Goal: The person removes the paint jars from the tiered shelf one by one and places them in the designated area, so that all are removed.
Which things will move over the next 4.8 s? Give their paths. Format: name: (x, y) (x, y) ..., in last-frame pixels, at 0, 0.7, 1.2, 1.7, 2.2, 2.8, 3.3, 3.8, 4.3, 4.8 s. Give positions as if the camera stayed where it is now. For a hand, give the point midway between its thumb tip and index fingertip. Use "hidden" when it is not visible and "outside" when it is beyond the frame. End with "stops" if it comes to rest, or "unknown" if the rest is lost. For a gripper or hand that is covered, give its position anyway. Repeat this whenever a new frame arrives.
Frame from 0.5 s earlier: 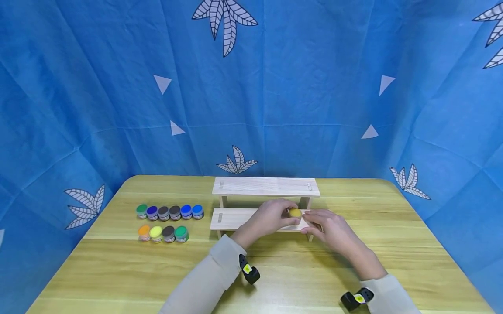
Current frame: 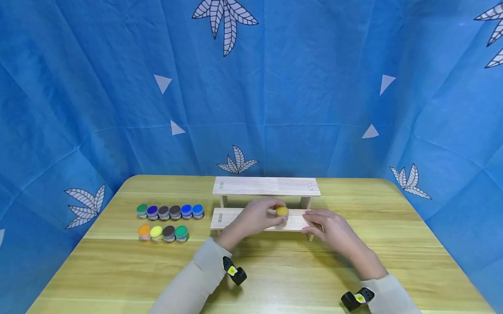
ochre-lidded paint jar: (282, 213) (257, 215) (238, 215) (217, 214) (195, 215) (173, 215) (157, 215) (141, 215) (125, 218) (124, 223)
left hand: (288, 213) (264, 213) (245, 213) (224, 212) (203, 212) (180, 212) (163, 212) (147, 211) (131, 213) (131, 218)

